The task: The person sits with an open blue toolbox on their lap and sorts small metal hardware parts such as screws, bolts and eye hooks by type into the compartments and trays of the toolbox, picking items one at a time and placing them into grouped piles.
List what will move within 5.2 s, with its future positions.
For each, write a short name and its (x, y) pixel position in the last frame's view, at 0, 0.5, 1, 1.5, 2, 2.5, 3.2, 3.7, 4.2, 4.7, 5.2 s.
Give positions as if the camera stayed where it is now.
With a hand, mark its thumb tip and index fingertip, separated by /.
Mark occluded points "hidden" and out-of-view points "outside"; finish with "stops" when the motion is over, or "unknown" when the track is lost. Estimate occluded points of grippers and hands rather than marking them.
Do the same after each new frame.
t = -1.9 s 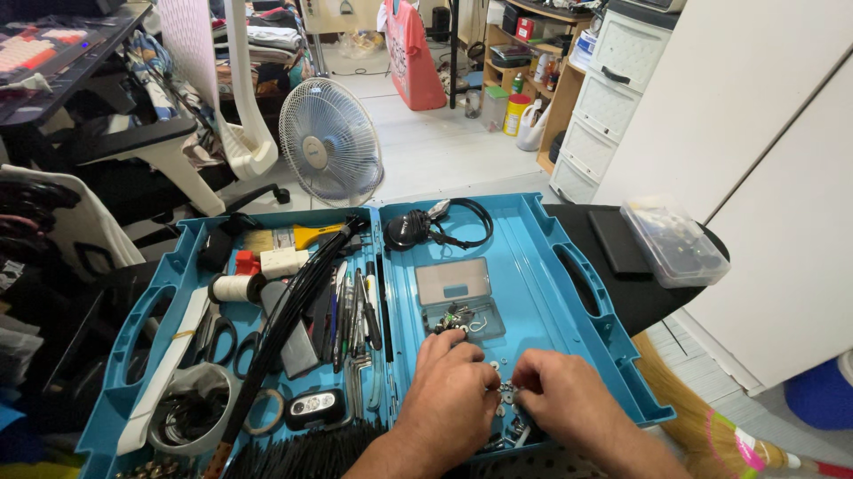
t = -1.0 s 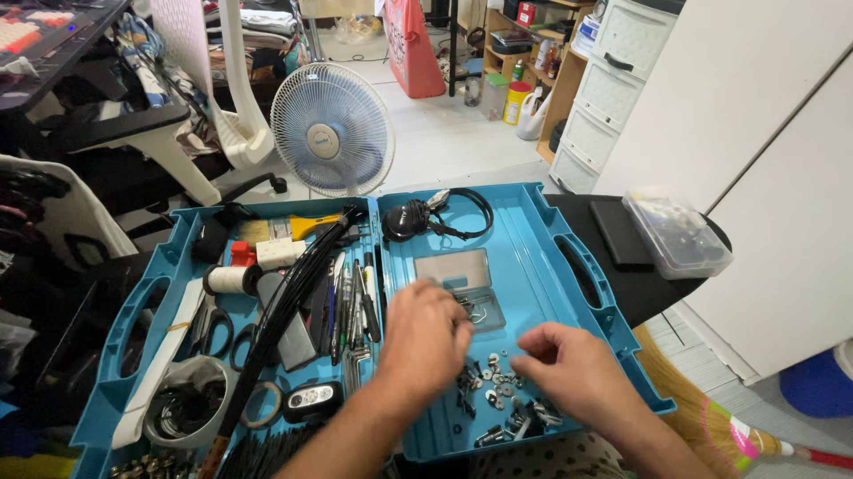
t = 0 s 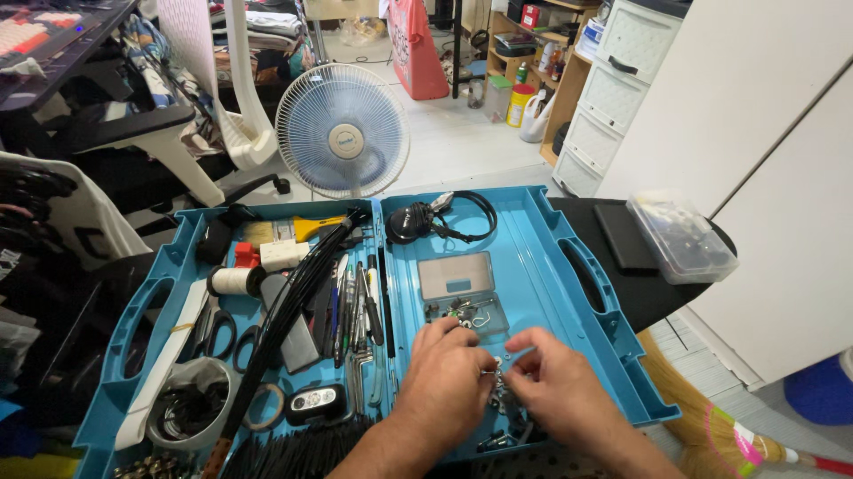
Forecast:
left hand: (491, 381)/(492, 368) (475, 340)/(473, 335) (455, 329)/(455, 321) (470, 371)/(468, 368) (490, 365)/(488, 351) (445, 312)/(446, 305) (463, 368)/(464, 364) (488, 376)/(486, 360) (449, 307)/(447, 303) (456, 354)/(456, 347) (472, 369)/(473, 361)
right hand: (505, 373)/(513, 351) (501, 379)/(496, 353) (480, 411)/(478, 391) (487, 396)/(490, 389) (503, 355)/(491, 368) (481, 414)/(476, 376) (481, 407)/(484, 397) (496, 357)/(497, 365) (476, 408)/(475, 381) (470, 425)/(460, 402) (485, 365)/(480, 366)

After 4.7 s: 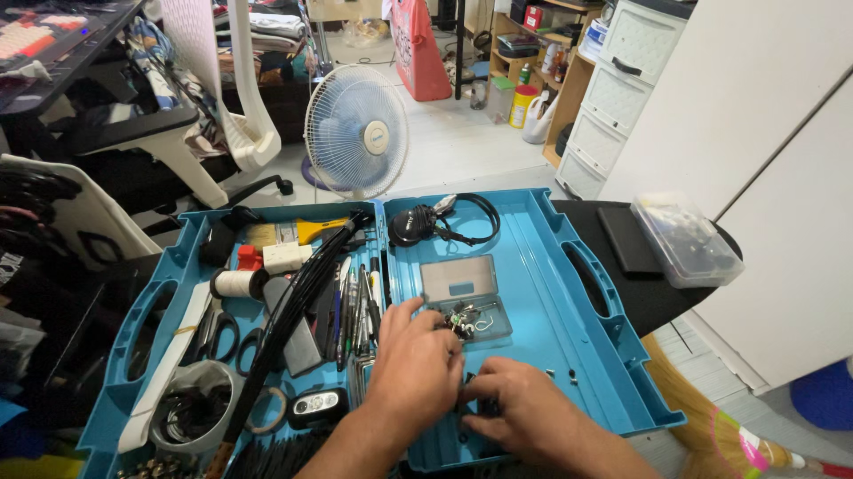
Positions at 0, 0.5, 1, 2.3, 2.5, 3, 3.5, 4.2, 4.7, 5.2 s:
left hand: (456, 357)/(456, 350) (472, 372)/(473, 364) (476, 351)/(479, 348) (477, 387)/(477, 385) (479, 393)/(478, 386) (477, 392)/(479, 392) (485, 406)/(488, 402) (484, 380)/(488, 367) (451, 305)/(452, 303) (458, 384)/(463, 380)
right hand: (470, 428)/(460, 405) (485, 367)/(481, 368) (496, 353)/(484, 366) (494, 408)/(498, 398) (493, 396)/(499, 388) (500, 413)/(502, 411) (504, 416)/(506, 411) (498, 370)/(498, 379) (536, 354)/(543, 343) (514, 396)/(503, 376)

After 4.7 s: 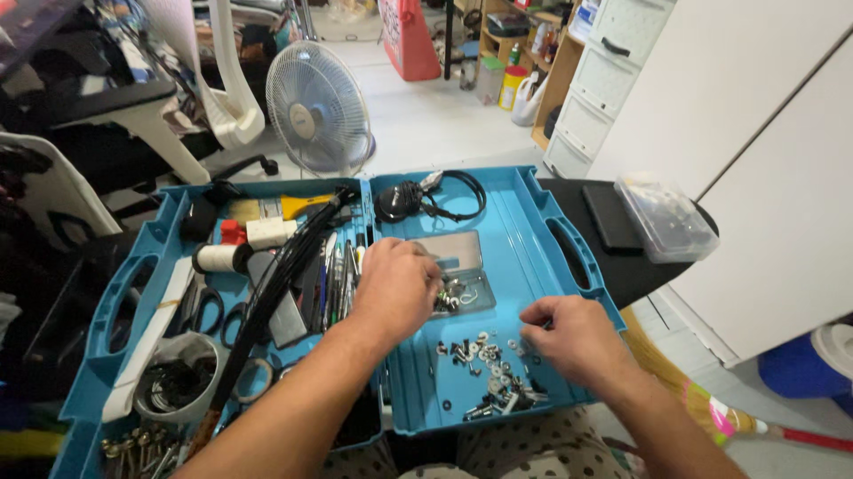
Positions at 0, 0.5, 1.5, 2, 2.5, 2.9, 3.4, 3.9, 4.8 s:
left hand: (437, 282)/(438, 280) (444, 359)/(449, 354) (464, 358)/(466, 354) (443, 298)/(440, 295) (457, 360)/(455, 363) (469, 345)/(466, 342) (456, 308)/(453, 309) (446, 342)/(447, 343) (444, 298)/(439, 292)
right hand: (520, 329)/(528, 319) (499, 370)/(488, 351) (489, 361)/(481, 340) (477, 380)/(475, 367) (474, 382)/(479, 371) (480, 332)/(483, 337) (488, 318)/(487, 319) (472, 358)/(473, 350) (473, 369)/(478, 361)

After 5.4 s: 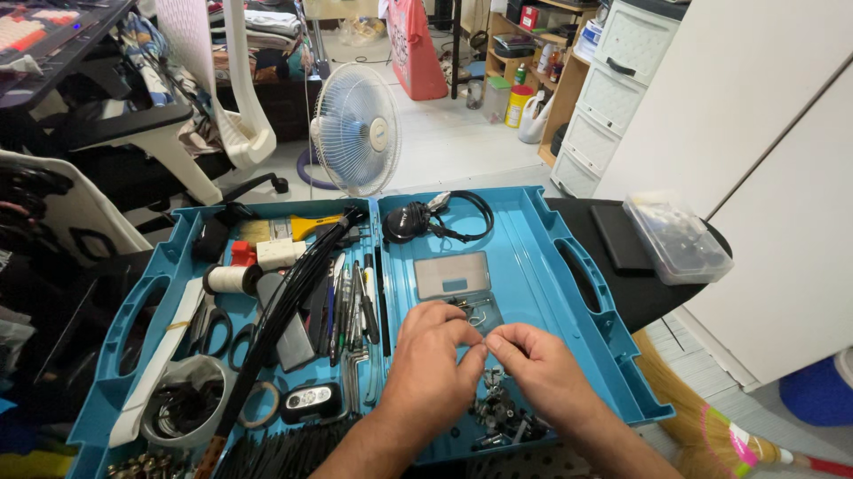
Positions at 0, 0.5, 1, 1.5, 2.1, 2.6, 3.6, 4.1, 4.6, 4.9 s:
left hand: (482, 351)/(477, 346) (455, 320)/(454, 317) (470, 379)/(468, 375) (484, 363)/(482, 357) (460, 336)/(460, 330) (486, 359)/(482, 353) (467, 392)/(466, 390) (476, 389)/(472, 384) (451, 328)/(448, 326) (459, 339)/(458, 338)
right hand: (495, 341)/(486, 347) (489, 405)/(484, 392) (491, 393)/(491, 385) (498, 356)/(488, 372) (491, 408)/(494, 404) (505, 348)/(498, 358) (492, 416)/(493, 408) (487, 392)/(489, 388) (495, 440)/(484, 408) (493, 426)/(486, 416)

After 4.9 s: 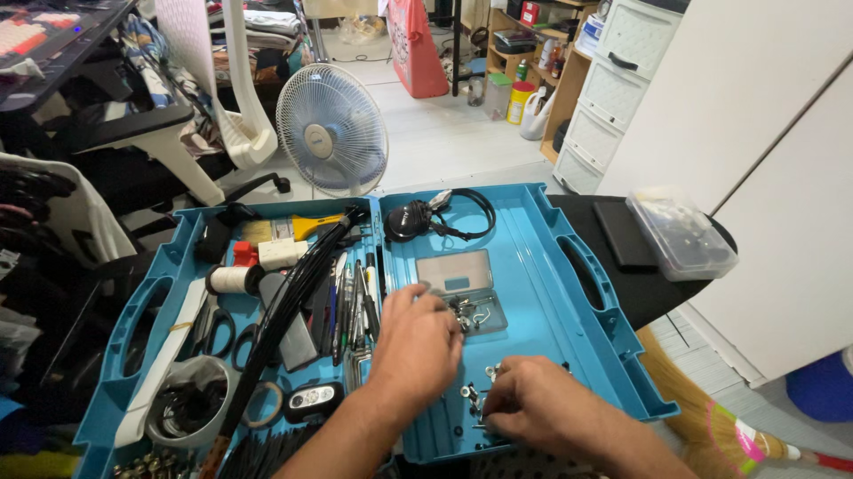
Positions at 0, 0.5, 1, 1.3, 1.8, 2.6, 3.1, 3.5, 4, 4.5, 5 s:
left hand: (457, 336)/(455, 334) (462, 398)/(460, 398) (464, 402)/(463, 403) (466, 400)/(463, 402) (466, 401)/(464, 397) (471, 378)/(466, 371) (455, 313)/(454, 308) (492, 352)/(488, 349) (491, 369)/(490, 368) (472, 364)/(476, 352) (482, 349)/(473, 343)
right hand: (491, 423)/(484, 413) (503, 435)/(492, 433) (496, 432)/(489, 432) (494, 424)/(493, 416) (487, 399)/(485, 385) (486, 377)/(484, 372) (562, 362)/(561, 354) (565, 373)/(564, 367) (531, 378)/(533, 372) (487, 360)/(484, 358) (497, 351)/(491, 344)

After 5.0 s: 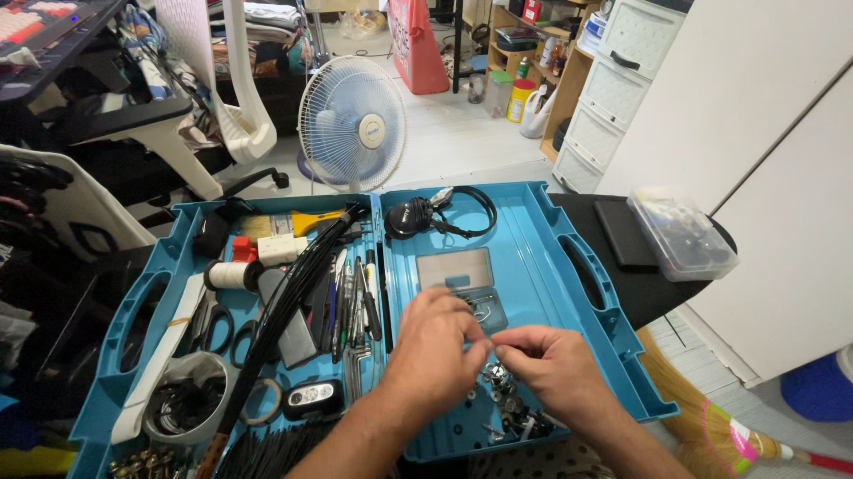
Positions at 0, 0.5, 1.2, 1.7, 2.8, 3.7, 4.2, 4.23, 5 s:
left hand: (485, 348)/(476, 342) (472, 332)/(474, 324) (472, 339)/(471, 331) (457, 331)/(455, 331) (453, 308)/(451, 306) (455, 318)/(455, 314) (470, 358)/(473, 352) (471, 358)/(474, 353) (487, 348)/(483, 339)
right hand: (500, 351)/(494, 344) (503, 349)/(503, 329) (496, 350)/(496, 319) (495, 397)/(489, 387) (504, 348)/(516, 327) (507, 366)/(503, 352) (505, 375)/(510, 373) (505, 375)/(510, 373) (498, 338)/(501, 319)

